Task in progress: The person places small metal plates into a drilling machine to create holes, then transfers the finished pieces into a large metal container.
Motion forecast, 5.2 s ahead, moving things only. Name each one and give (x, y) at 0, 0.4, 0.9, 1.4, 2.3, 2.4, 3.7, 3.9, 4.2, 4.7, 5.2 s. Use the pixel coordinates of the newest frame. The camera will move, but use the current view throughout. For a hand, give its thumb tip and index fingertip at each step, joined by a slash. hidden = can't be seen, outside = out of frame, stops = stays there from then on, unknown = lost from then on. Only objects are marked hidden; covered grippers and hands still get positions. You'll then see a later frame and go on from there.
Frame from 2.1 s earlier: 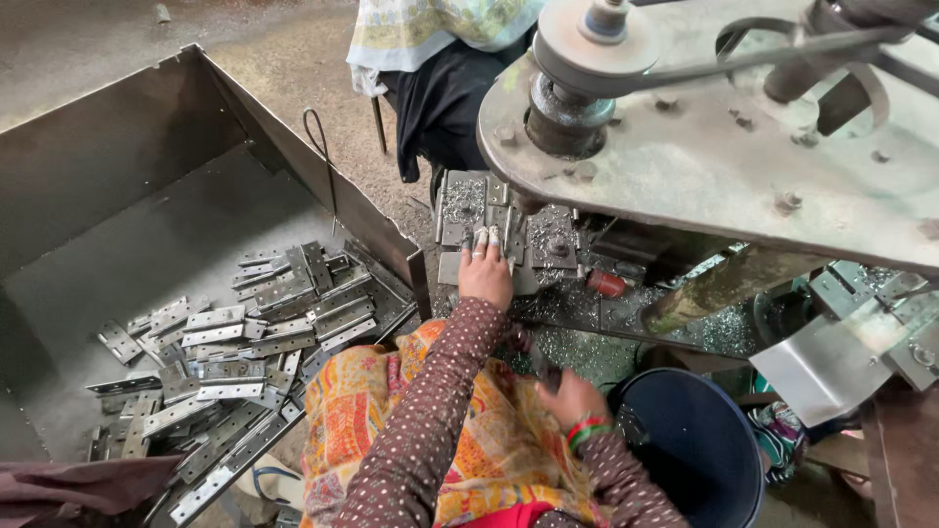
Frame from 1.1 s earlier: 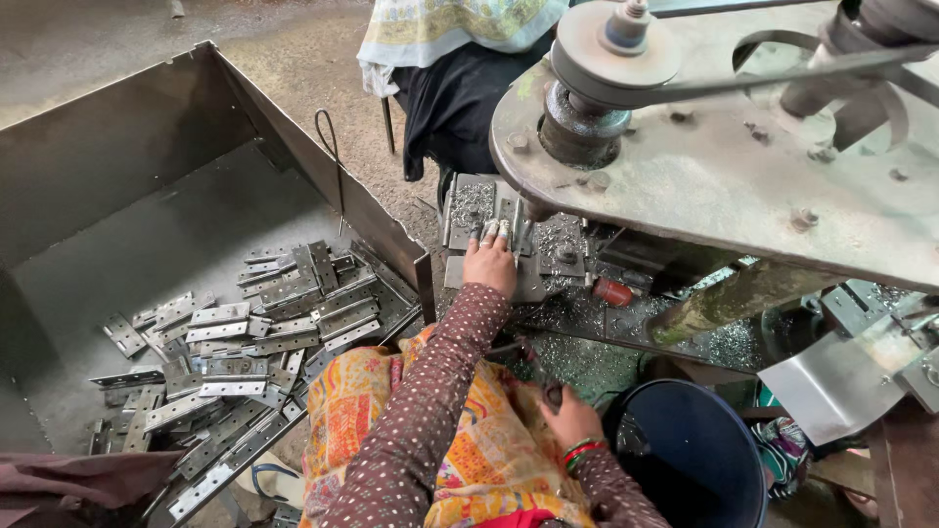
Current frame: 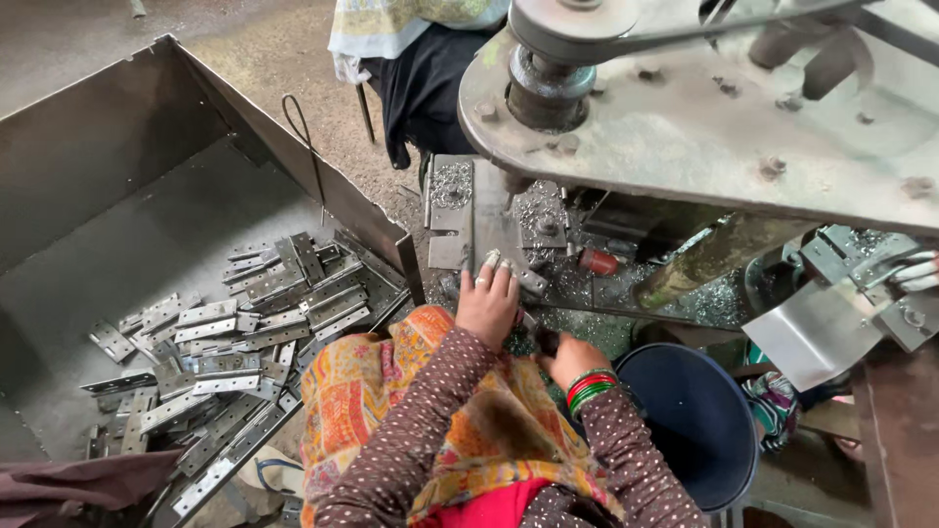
drill press feed lever: (544, 340) (543, 346) (548, 351) (545, 360) (544, 367) (545, 370) (557, 356) (555, 355) (560, 354) (560, 356) (549, 351)
steel hinge plate: (521, 274) (459, 239) (504, 254) (499, 236) (496, 215) (497, 221) (496, 199) stops
steel hinge plate: hidden hidden hidden hidden hidden hidden hidden hidden hidden (342, 294) (442, 253)
left hand: (509, 294)/(508, 276) (501, 262)/(497, 250) (506, 290)/(493, 273) (503, 269)/(495, 262) (500, 247)/(495, 243) (499, 251)/(493, 247) (360, 282)/(354, 270) (329, 317)/(330, 296) (330, 303)/(334, 285) (330, 313)/(323, 304) (443, 266)/(419, 250)
right hand: (533, 359)/(562, 350) (534, 365)/(560, 354) (538, 367)/(563, 357) (536, 372)/(562, 370) (531, 377)/(555, 375) (533, 376)/(557, 370) (544, 368)/(563, 362) (540, 367)/(563, 363) (543, 366)/(567, 365) (545, 367)/(568, 365) (539, 365)/(560, 360)

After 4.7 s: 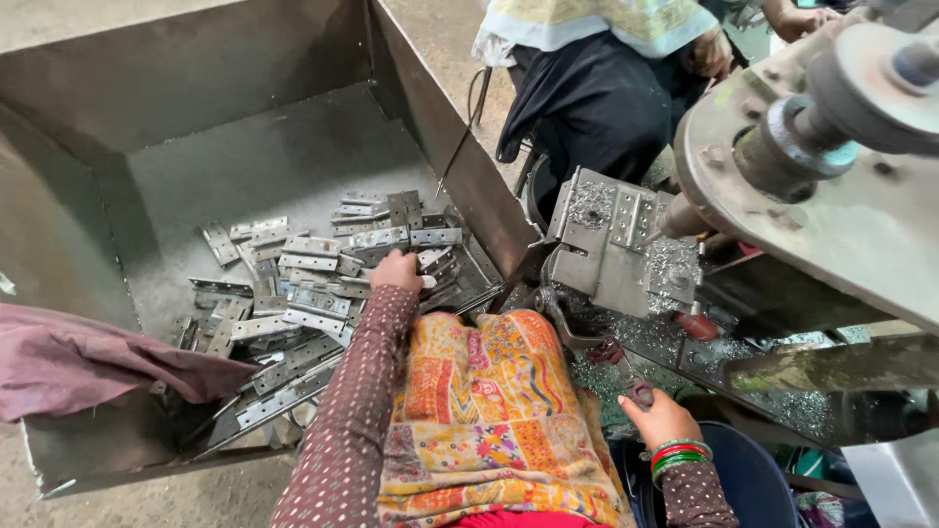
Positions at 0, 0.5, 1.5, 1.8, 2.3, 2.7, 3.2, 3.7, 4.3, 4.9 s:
drill press feed lever: (638, 392) (629, 384) (633, 378) (621, 391) (622, 391) (624, 374) (628, 376) (623, 378) (615, 401) (613, 400)
steel hinge plate: (634, 220) (634, 220) (634, 220) (635, 200) (635, 192) (633, 197) (634, 185) hidden hidden hidden
steel hinge plate: (433, 263) (572, 259) (613, 267) (620, 245) (622, 235) (620, 238) (621, 223) (625, 227) (626, 218) (622, 208)
left hand: (417, 277)/(412, 267) (568, 271)/(545, 248) (610, 305)/(603, 279) (622, 277)/(606, 259) (616, 263)/(610, 250) (621, 273)/(606, 272) (612, 267)/(605, 263) (610, 270)/(602, 266) (614, 265)/(605, 265) (608, 256)/(604, 253)
right hand: (622, 398)/(642, 403) (617, 395)/(636, 395) (622, 391)/(643, 392) (609, 397)/(628, 401) (609, 394)/(634, 400) (615, 388)/(636, 391) (616, 390)/(631, 397) (613, 390)/(634, 394) (603, 400)/(624, 407) (599, 399)/(619, 403)

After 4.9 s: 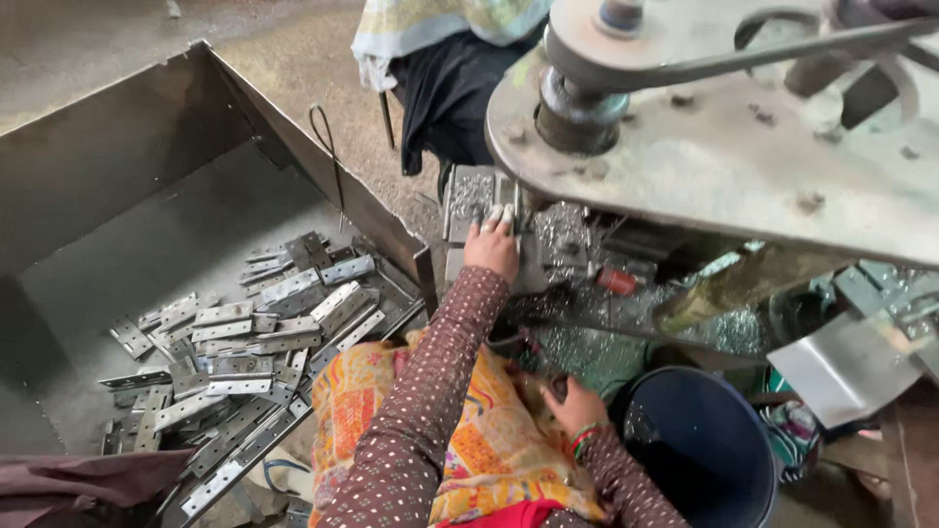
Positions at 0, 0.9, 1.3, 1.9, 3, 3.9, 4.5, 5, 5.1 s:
drill press feed lever: (556, 386) (562, 365) (560, 368) (558, 361) (563, 367) stops
steel hinge plate: (508, 204) (491, 260) (523, 268) (515, 250) (514, 214) stops
steel hinge plate: hidden hidden hidden hidden hidden hidden (347, 308) (398, 258) (456, 246)
left hand: (509, 251)/(507, 250) (521, 284)/(515, 269) (523, 305)/(515, 282) (518, 273)/(509, 256) (520, 248)/(513, 245) (416, 277)/(413, 259) (351, 323)/(329, 305) (383, 284)/(384, 266) (447, 288)/(449, 265)

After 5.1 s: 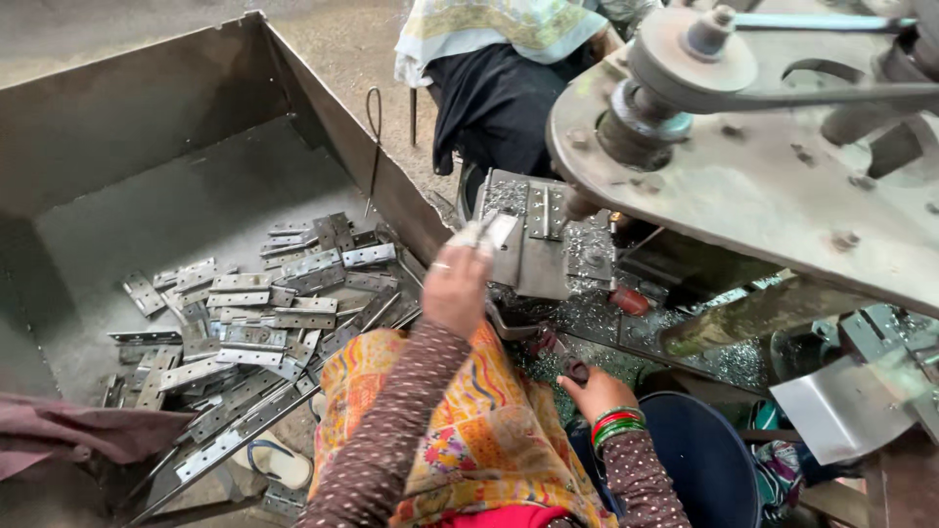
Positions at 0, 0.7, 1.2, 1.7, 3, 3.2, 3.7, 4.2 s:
steel hinge plate: (546, 213) (546, 213) (548, 191) (545, 190) (547, 181) (544, 181) hidden hidden
steel hinge plate: (491, 233) (541, 244) (542, 243) (543, 234) (544, 228) (541, 226) (542, 207) (538, 233)
left hand: (478, 274)/(482, 252) (545, 275)/(535, 261) (532, 274)/(531, 260) (538, 273)/(537, 261) (537, 271)/(534, 267) (535, 261)/(533, 254) (534, 252)/(534, 247) (537, 272)/(531, 267)

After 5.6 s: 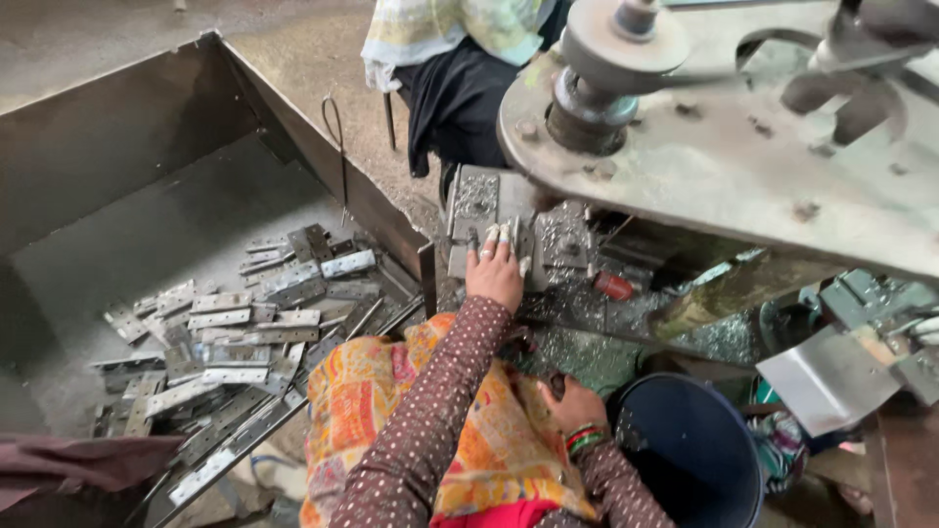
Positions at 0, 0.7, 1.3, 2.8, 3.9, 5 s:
drill press feed lever: (555, 383) (555, 355) (554, 367) (568, 359) (559, 357) (555, 382)
steel hinge plate: (515, 238) (512, 219) (510, 208) (514, 209) (514, 209) (515, 190)
steel hinge plate: hidden hidden hidden hidden (305, 294) (513, 236)
left hand: (513, 266)/(507, 255) (509, 257)/(507, 254) (511, 252)/(508, 249) (304, 357)/(267, 336) (286, 319)/(276, 312) (516, 273)/(505, 257)
right hand: (540, 383)/(564, 384) (544, 367)/(565, 374) (541, 378)/(563, 383) (550, 367)/(576, 367) (545, 367)/(566, 370) (540, 384)/(566, 385)

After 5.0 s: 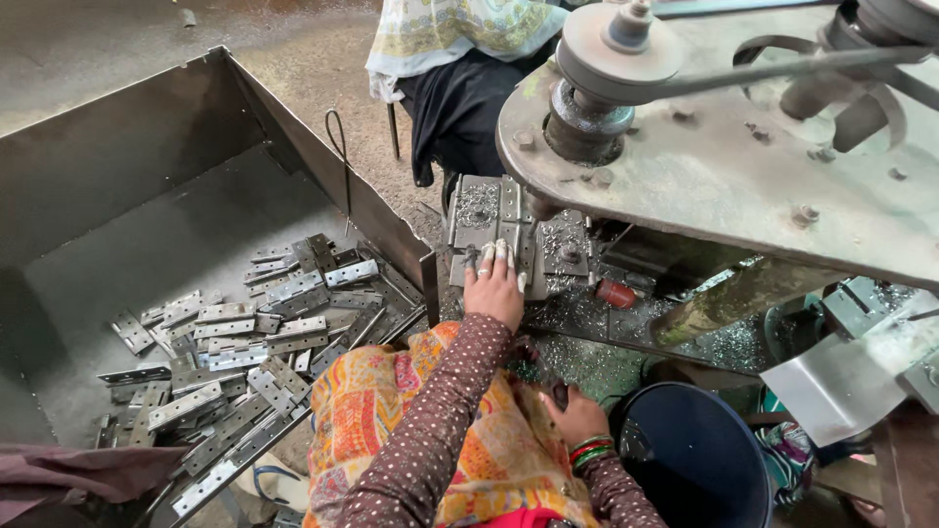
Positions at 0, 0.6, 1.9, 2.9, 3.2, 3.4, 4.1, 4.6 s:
drill press feed lever: (558, 393) (558, 396) (559, 368) (560, 374) (560, 376) (560, 363) (558, 391) (554, 395)
steel hinge plate: (514, 246) (514, 243) (515, 268) (522, 268) (513, 242) (515, 253) (518, 231) (511, 218)
left hand: (517, 283)/(506, 267) (514, 272)/(509, 260) (517, 307)/(510, 295) (521, 300)/(512, 284) (518, 279)/(511, 271) (519, 281)/(510, 272) (520, 263)/(512, 260) (515, 260)/(508, 262)
right hand: (542, 394)/(568, 395) (544, 398)/(568, 404) (543, 377)/(566, 381) (546, 383)/(567, 388) (544, 383)/(571, 387) (550, 375)/(574, 381) (541, 391)/(564, 392) (538, 394)/(560, 399)

